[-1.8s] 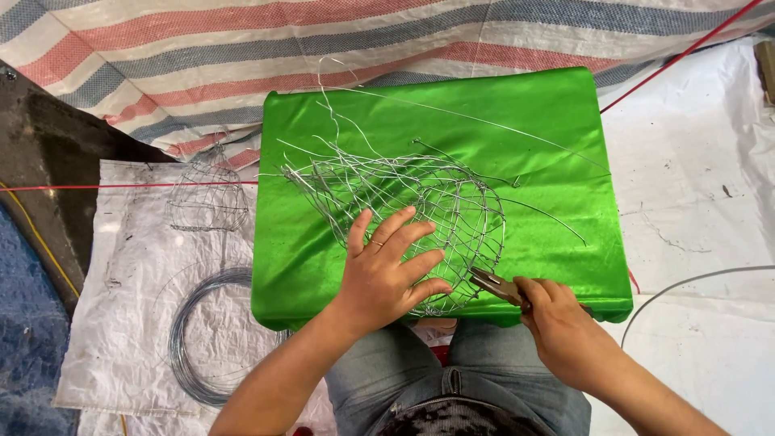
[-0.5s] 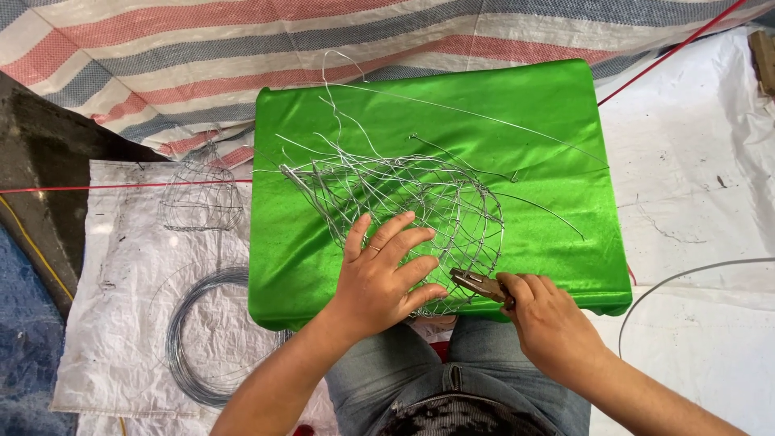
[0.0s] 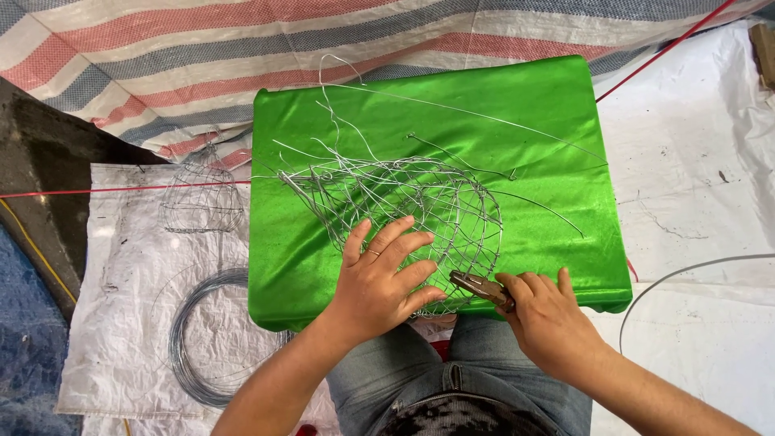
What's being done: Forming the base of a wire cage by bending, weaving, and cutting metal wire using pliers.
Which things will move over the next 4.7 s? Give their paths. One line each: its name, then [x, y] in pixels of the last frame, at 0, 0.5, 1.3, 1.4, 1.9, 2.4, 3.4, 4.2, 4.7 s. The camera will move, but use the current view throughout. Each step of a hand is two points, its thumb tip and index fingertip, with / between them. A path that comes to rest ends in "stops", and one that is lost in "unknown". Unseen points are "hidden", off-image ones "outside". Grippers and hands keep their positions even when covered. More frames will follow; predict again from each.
pliers with red and black handles: [493, 292] [496, 294] [499, 294] [499, 295] [502, 290] [517, 291] [514, 313] stops
left hand: [446, 289]/[430, 269] [445, 289]/[425, 284] [444, 290]/[420, 292] [444, 292]/[421, 293] [440, 285]/[428, 275] [445, 284]/[429, 281] [437, 279]/[437, 253] [436, 279]/[435, 264] [433, 282]/[433, 267]
right hand: [500, 309]/[504, 275] [514, 306]/[520, 297] [508, 302]/[525, 294] [509, 303]/[524, 296] [526, 300]/[520, 286] [547, 302]/[539, 264] [496, 320]/[478, 285] [489, 328]/[475, 301] [493, 327]/[475, 283]

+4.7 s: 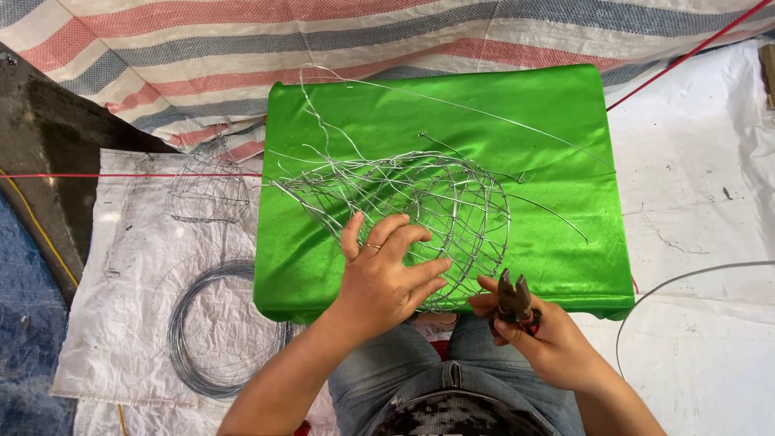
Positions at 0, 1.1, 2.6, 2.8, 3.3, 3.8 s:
unfinished wire cage with loose ends: [419, 220] [431, 235] [450, 240] [454, 238] stops
pliers with red and black handles: [516, 310] [502, 311] [514, 306] [517, 296] stops
left hand: [443, 278]/[443, 263] [448, 279]/[425, 251] [465, 230]/[461, 222] [473, 231]/[470, 218] [482, 229]/[478, 218] [487, 225]/[479, 222]
right hand: [499, 326]/[482, 282] [488, 330]/[467, 301] [513, 338]/[514, 326] [517, 323]/[516, 307] [513, 316]/[514, 296] [506, 310]/[515, 290]

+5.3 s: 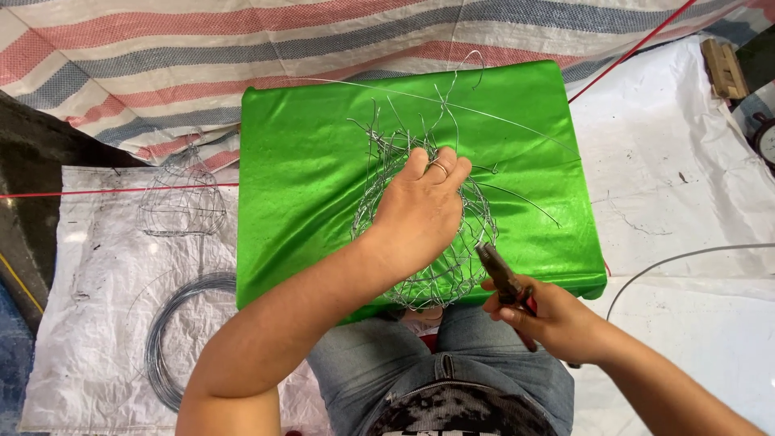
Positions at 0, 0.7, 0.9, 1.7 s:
pliers with red and black handles: [511, 291] [486, 258] [486, 257] [507, 259]
left hand: [440, 206]/[432, 201] [440, 196]/[432, 220] [436, 234]/[427, 222] [431, 219]/[427, 218]
right hand: [501, 316]/[488, 299] [470, 270]/[451, 251] [470, 269]/[451, 250] [493, 276]/[470, 254]

